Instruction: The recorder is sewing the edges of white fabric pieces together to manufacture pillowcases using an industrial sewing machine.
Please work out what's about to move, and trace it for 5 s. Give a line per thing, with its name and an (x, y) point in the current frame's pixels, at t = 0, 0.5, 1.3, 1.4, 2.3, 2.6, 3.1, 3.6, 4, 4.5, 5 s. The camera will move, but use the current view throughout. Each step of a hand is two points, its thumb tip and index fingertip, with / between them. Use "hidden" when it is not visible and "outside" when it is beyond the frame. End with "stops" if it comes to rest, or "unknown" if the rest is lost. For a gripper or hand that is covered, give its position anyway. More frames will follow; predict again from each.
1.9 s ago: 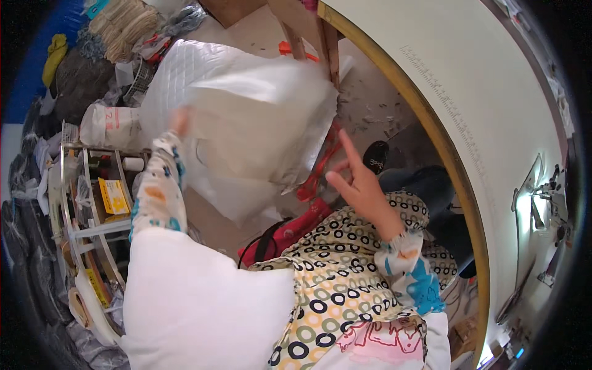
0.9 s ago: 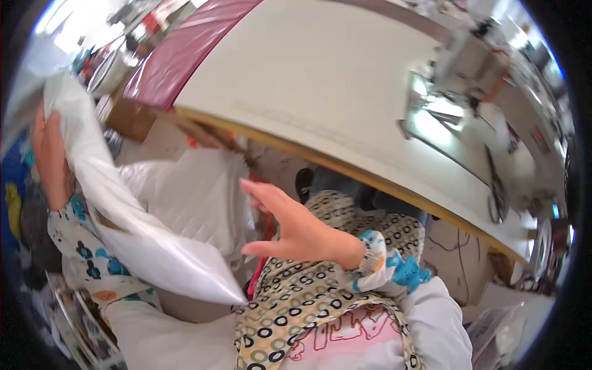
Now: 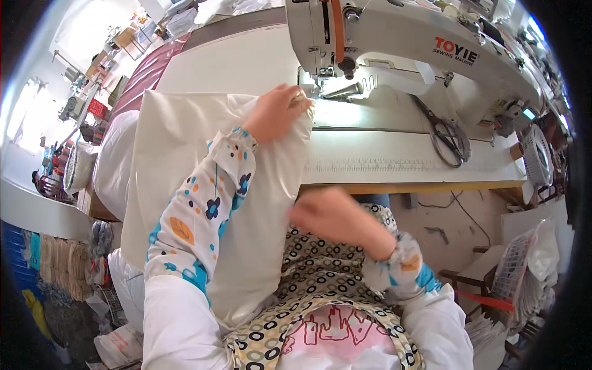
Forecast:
white satin and quilted pillowcase piece: (208, 166) (205, 159) (212, 152) (211, 150) (213, 145) (215, 145) (210, 146) (215, 142) (215, 145) (214, 147) (207, 154)
left hand: (307, 105)/(300, 103) (303, 90)/(300, 95) (315, 96)/(316, 94) (313, 97)/(314, 96) (316, 100)/(310, 100) (314, 99)/(311, 102) (312, 91)/(305, 96) (311, 91)/(310, 93) (313, 91)/(311, 94) (313, 91)/(312, 93) (309, 94)/(306, 89)
right hand: (296, 214)/(300, 213) (310, 99)/(307, 103) (323, 126)/(325, 112) (324, 129)/(324, 113) (325, 128)/(326, 113) (324, 126)/(326, 111) (324, 121)/(323, 113) (350, 89)/(357, 82) (360, 79)/(359, 75) (361, 73)/(360, 70) (298, 241)/(281, 226)

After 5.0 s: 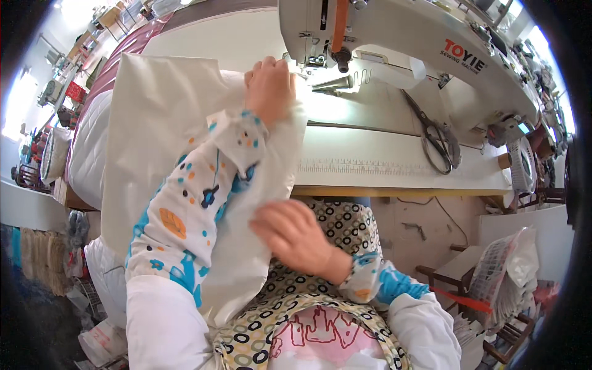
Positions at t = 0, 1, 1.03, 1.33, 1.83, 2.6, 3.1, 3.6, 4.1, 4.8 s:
white satin and quilted pillowcase piece: (180, 143) (246, 183) (246, 182) (245, 162) (241, 138) (228, 155) (218, 183) (172, 222) (157, 267) (194, 309)
left hand: (293, 83)/(290, 77) (288, 96)/(256, 96) (288, 94)/(255, 94) (286, 73)/(259, 71) (272, 45)/(267, 40) (266, 123)/(276, 89) (137, 258)/(118, 234) (86, 242)/(81, 251) (46, 231)/(45, 236) (227, 347)/outside
right hand: (275, 241)/(257, 226) (300, 268)/(290, 257) (300, 263)/(289, 253) (302, 227)/(286, 216) (305, 184)/(286, 167) (291, 237)/(268, 223) (260, 333)/(240, 322) (255, 300)/(263, 275) (261, 341)/(267, 356) (266, 360)/outside

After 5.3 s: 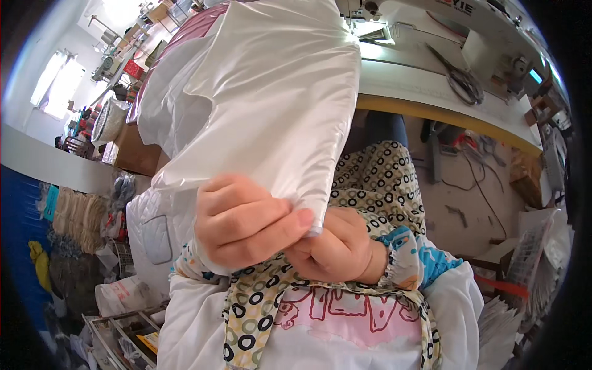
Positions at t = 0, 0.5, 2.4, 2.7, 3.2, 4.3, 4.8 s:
white satin and quilted pillowcase piece: (268, 102) (257, 97) (281, 108) (277, 113) (281, 110) (288, 67) (293, 47)
left hand: (303, 231)/(297, 215) (264, 186)/(268, 174) (287, 234)/(298, 227) (207, 177)/(207, 163) (227, 198)/(223, 186) (225, 138)/(218, 130) (242, 97)/(240, 99)
right hand: (290, 233)/(302, 238) (302, 204)/(306, 197) (347, 226)/(341, 220) (345, 232)/(337, 222) (355, 152)/(346, 136) (361, 114)/(347, 99) (360, 115)/(347, 100)

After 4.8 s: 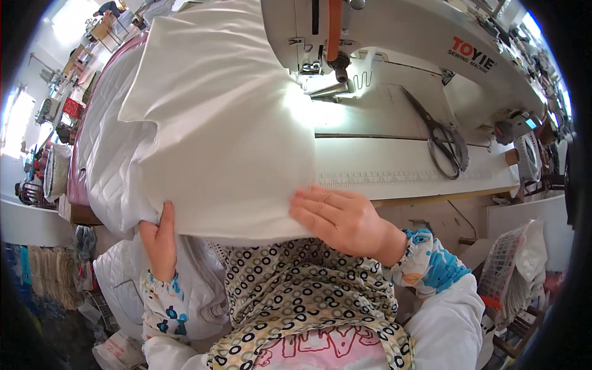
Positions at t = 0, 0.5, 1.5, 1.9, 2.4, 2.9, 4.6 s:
white satin and quilted pillowcase piece: (217, 125) (213, 98) (204, 63) (205, 57) (200, 60) (187, 60) (214, 41)
white satin and quilted pillowcase piece: (190, 287) (190, 287) (190, 287) (190, 287) (190, 287) (190, 287) (155, 292)
left hand: (168, 203)/(169, 198) (174, 150)/(174, 159) (192, 78)/(188, 85) (191, 77)/(187, 84) (191, 77)/(187, 83) (159, 95)/(150, 85) (223, 310)/(219, 298)
right hand: (316, 224)/(298, 210) (317, 193)/(301, 178) (349, 83)/(344, 82) (354, 77)/(347, 81) (352, 78)/(343, 78) (334, 94)/(338, 99) (190, 227)/(186, 234)

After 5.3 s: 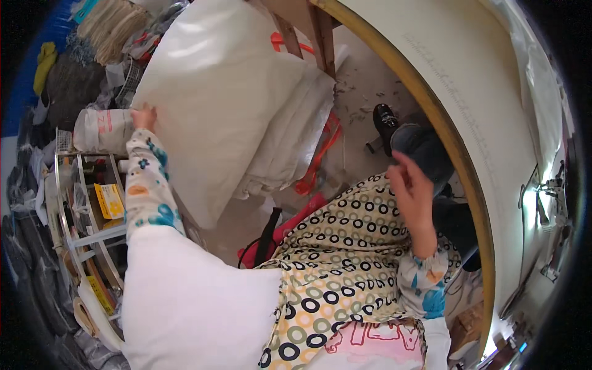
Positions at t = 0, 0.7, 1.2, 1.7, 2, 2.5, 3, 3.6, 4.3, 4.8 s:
white satin and quilted pillowcase piece: (213, 106) (178, 103) (494, 34) (537, 255) (531, 275) (520, 262) (529, 157) (529, 145) (527, 138) (523, 134)
left hand: (155, 99)/(153, 104) (183, 109)/(183, 108) (411, 144)/(472, 150) (499, 262)/(510, 260) (498, 270)/(505, 268) (544, 221)/(545, 215) (531, 179)/(528, 172) (529, 176)/(527, 167) (533, 166)/(530, 162) (532, 166)/(529, 163)
right hand: (392, 172)/(395, 155) (391, 201)/(390, 187) (421, 258)/(464, 205) (481, 269)/(489, 260) (481, 282)/(484, 273) (458, 231)/(461, 218) (519, 204)/(526, 196) (521, 203)/(522, 195) (549, 223)/(546, 218) (554, 219)/(550, 214)

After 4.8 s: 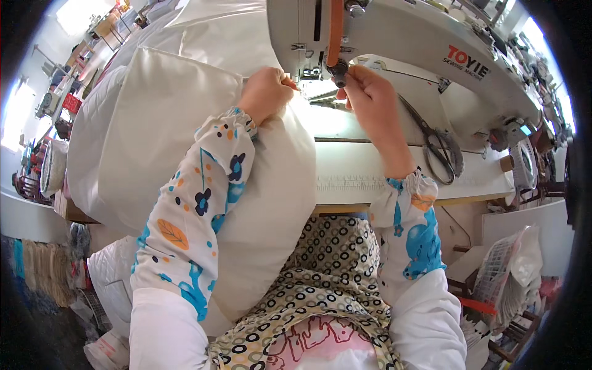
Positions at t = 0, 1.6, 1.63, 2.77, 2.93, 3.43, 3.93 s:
white satin and quilted pillowcase piece: (180, 148) (225, 217) (225, 215) (232, 147) (233, 141) (231, 144) (225, 196)
left hand: (288, 93)/(287, 94) (238, 109)/(214, 96) (238, 109)/(213, 98) (249, 36)/(230, 40) (247, 29)/(233, 33) (263, 71)/(260, 53) (173, 147)/(172, 125)
right hand: (343, 77)/(338, 83) (301, 306)/(289, 296) (302, 305)/(290, 295) (318, 185)/(291, 170) (316, 171)/(293, 156) (309, 165)/(306, 125) (309, 310)/(295, 308)

